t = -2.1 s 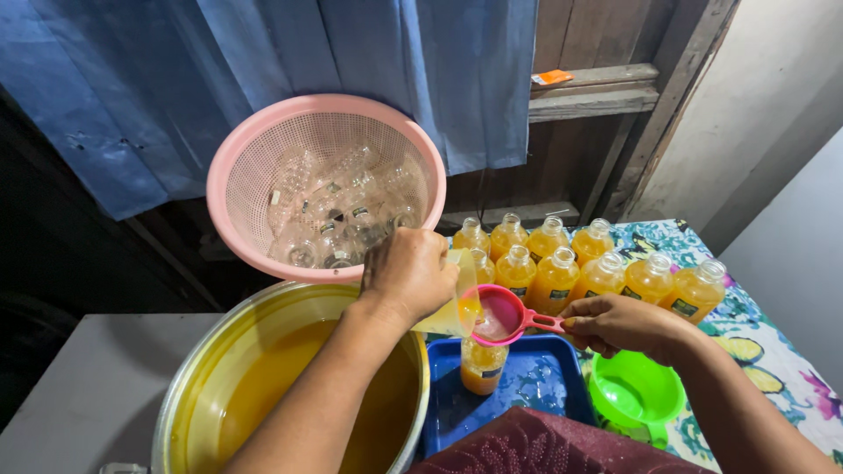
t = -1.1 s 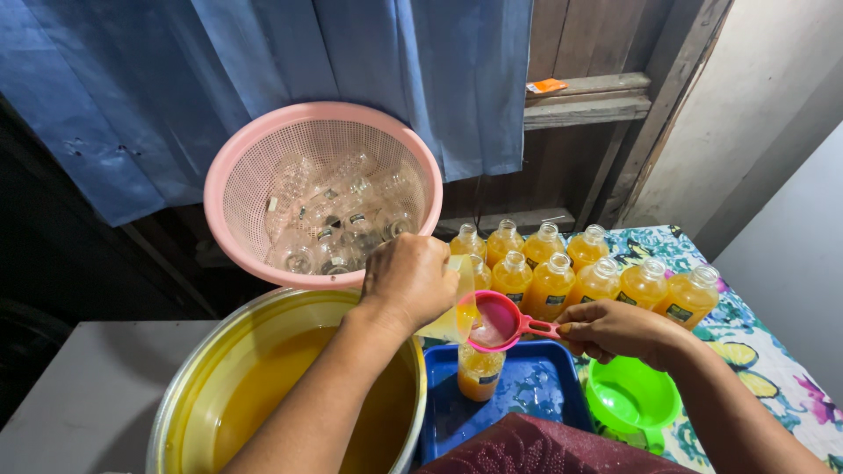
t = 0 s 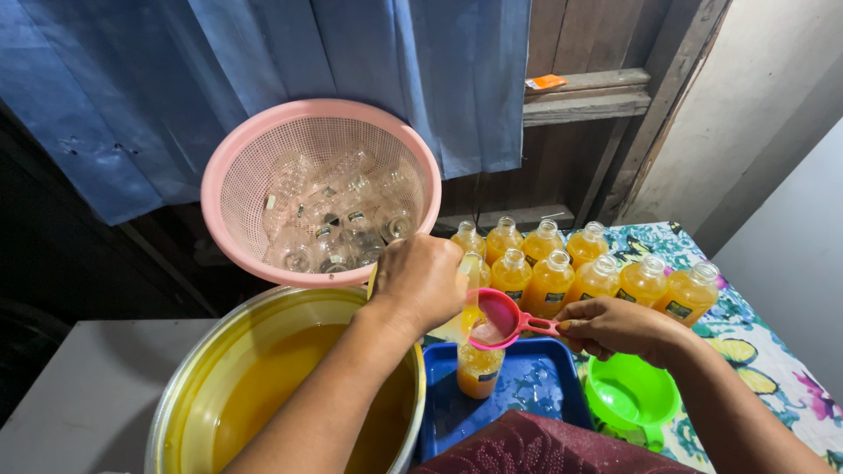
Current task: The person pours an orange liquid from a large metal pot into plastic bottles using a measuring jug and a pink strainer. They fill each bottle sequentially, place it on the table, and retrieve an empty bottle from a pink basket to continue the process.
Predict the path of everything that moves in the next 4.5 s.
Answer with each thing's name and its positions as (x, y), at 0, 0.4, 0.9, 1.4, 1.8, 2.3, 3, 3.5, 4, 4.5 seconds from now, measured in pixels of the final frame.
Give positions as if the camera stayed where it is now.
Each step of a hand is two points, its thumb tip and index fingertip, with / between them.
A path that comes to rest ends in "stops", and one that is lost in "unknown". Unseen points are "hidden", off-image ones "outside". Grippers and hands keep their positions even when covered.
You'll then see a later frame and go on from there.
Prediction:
translucent yellow measuring jug: (450, 300) (442, 291) (429, 286) (417, 270) (417, 269) (430, 278) (331, 352) (272, 400) (344, 407) (360, 344)
left hand: (455, 274)/(448, 273) (463, 276)/(452, 274) (469, 276)/(463, 278) (474, 295)/(475, 289) (475, 287)/(477, 289) (413, 250)/(398, 258) (323, 324)/(313, 336) (310, 385)/(311, 398) (341, 379)/(330, 395) (341, 312)/(333, 327)
right hand: (562, 324)/(554, 337) (560, 324)/(553, 337) (561, 324)/(553, 337) (559, 324)/(552, 336) (560, 325)/(553, 337) (562, 327)/(555, 339) (548, 329)/(544, 327) (550, 319)/(547, 316) (552, 321)/(543, 319) (557, 329)/(545, 325)

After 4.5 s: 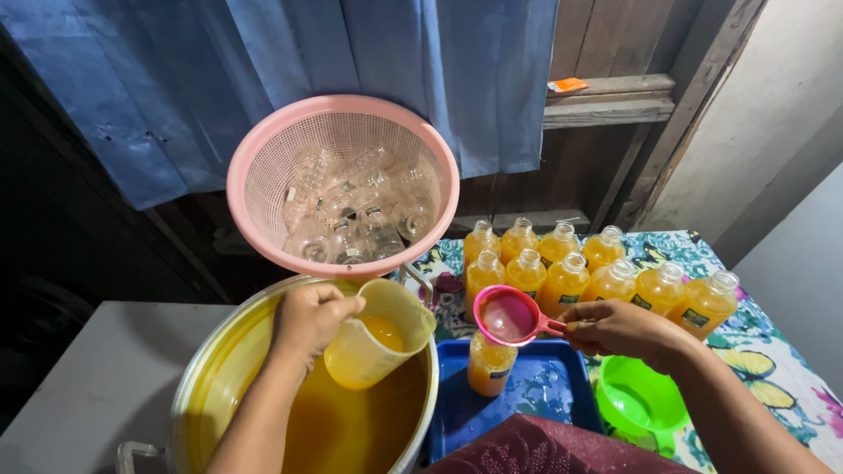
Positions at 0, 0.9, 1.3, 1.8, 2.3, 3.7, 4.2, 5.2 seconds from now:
translucent yellow measuring jug: (377, 334) (446, 303) (458, 303) (459, 303) (462, 303) (461, 302) (460, 302) (428, 305)
pink-red handled strainer: (508, 315) (512, 318) (510, 316) (509, 317) (511, 318) (510, 318) (510, 317) (554, 296)
bright pink funnel: (504, 317) (504, 317) (504, 317) (504, 317) (504, 317) (504, 317) (504, 317) (549, 301)
left hand: (360, 302)/(352, 316) (448, 261)/(436, 261) (458, 265)/(451, 261) (455, 263)/(449, 264) (455, 265)/(449, 267) (458, 265)/(451, 267) (457, 264)/(450, 264) (416, 268)/(401, 275)
right hand: (571, 330)/(559, 326) (569, 330)/(558, 330) (565, 330)/(555, 329) (565, 330)/(555, 331) (567, 331)/(555, 332) (567, 332)/(556, 334) (566, 332)/(556, 335) (577, 291)/(575, 282)

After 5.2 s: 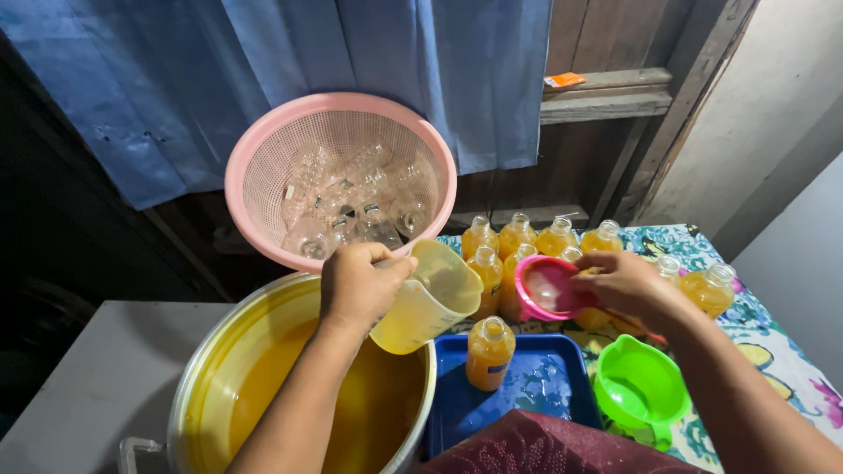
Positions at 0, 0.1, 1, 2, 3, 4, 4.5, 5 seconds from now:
translucent yellow measuring jug: (425, 298) (423, 297) (423, 293) (525, 251) (534, 245) (446, 264) (311, 284) (252, 287)
pink-red handled strainer: (551, 287) (572, 298) (472, 422) stops
bright pink funnel: (545, 292) (565, 303) (507, 400) stops
labelled plastic bottle: (489, 355) (489, 355) (488, 357) (644, 222) (645, 244) (637, 245) stops
left hand: (412, 261)/(398, 268) (410, 262)/(394, 269) (408, 257)/(394, 269) (503, 215)/(495, 234) (513, 218)/(506, 234) (418, 238)/(415, 257) (277, 264)/(278, 286) (217, 269)/(221, 288)
right hand: (574, 282)/(571, 274) (595, 292)/(589, 285) (492, 344)/(493, 307) (652, 184)/(658, 161) (638, 235)/(652, 220) (509, 219)/(512, 208) (377, 242)/(376, 233) (340, 249)/(340, 257)

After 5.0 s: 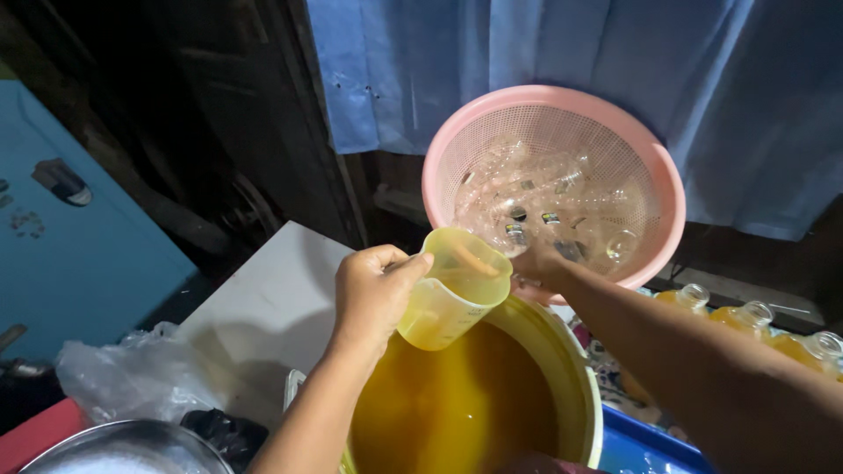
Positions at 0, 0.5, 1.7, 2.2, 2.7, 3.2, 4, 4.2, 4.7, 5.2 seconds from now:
translucent yellow measuring jug: (452, 288) (450, 287) (617, 343) (635, 367) (655, 370) (676, 374) (679, 380) (676, 379) (674, 374) (677, 368)
bright pink funnel: outside outside outside outside outside outside (798, 460) (792, 461) (807, 468) (807, 468)
labelled plastic bottle: (507, 244) (505, 253) (745, 404) outside stops
left hand: (427, 257)/(423, 277) (425, 258)/(420, 275) (589, 298)/(578, 318) (608, 321)/(595, 344) (630, 320)/(617, 344) (649, 320)/(632, 342) (654, 326)/(637, 349) (653, 324)/(634, 347) (650, 320)/(635, 341) (652, 313)/(635, 336)
right hand: (507, 257)/(500, 263) (506, 240)/(505, 253) (707, 444)/(706, 389) outside outside outside outside/(839, 464) outside outside outside

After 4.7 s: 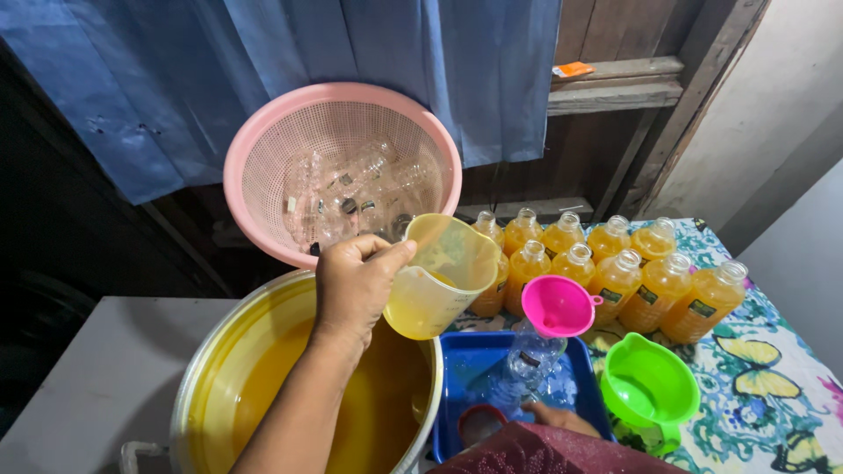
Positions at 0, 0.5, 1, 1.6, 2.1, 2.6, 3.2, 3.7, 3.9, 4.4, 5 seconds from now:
translucent yellow measuring jug: (439, 276) (431, 271) (432, 270) (392, 285) (315, 336) (301, 367) (296, 374) (348, 388) (354, 359) (427, 288) (491, 280)
pink-red handled strainer: (483, 424) (491, 389) (561, 303) (570, 306) (570, 306) (570, 306) (570, 306) (570, 306) (570, 306) (563, 306) (554, 300)
left hand: (410, 244)/(406, 265) (401, 237)/(397, 259) (399, 235)/(397, 258) (358, 256)/(358, 273) (285, 316)/(280, 333) (299, 358)/(290, 365) (326, 380)/(320, 389) (334, 367)/(325, 379) (330, 335)/(327, 353) (394, 258)/(393, 275) (462, 251)/(458, 267)
right hand: (525, 440)/(518, 404) (558, 395)/(535, 383) (631, 320)/(619, 315) (509, 314)/(498, 284) (431, 365)/(419, 335) (432, 367)/(433, 368) (428, 362)/(426, 366) (426, 365)/(421, 359) (438, 358)/(430, 339) (611, 338)/(609, 295) (634, 322)/(610, 314)

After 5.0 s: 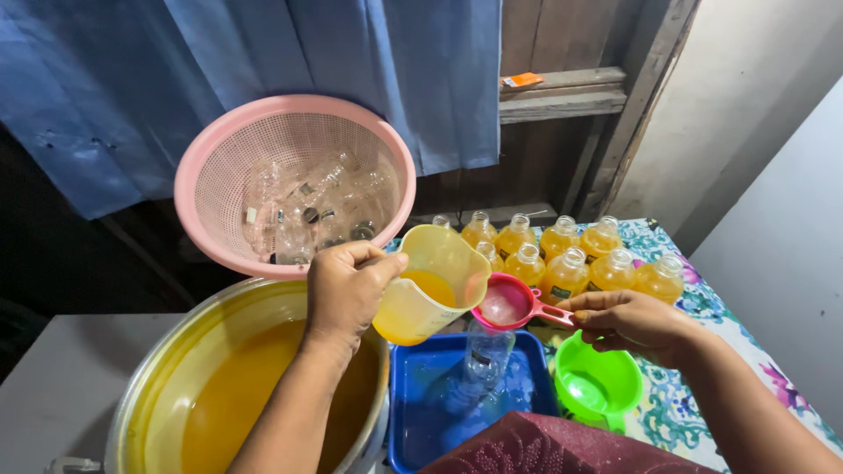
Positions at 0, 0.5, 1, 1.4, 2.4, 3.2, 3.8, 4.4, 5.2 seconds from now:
translucent yellow measuring jug: (429, 284) (440, 290) (451, 292) (459, 293) (464, 290) stops
left hand: (400, 257)/(398, 273) (429, 255)/(415, 258) (441, 255)/(434, 254) (451, 255)/(444, 250) (457, 256)/(449, 248) (459, 253)/(450, 247) (459, 253)/(449, 249) (459, 253)/(452, 252) (462, 254)/(453, 255)

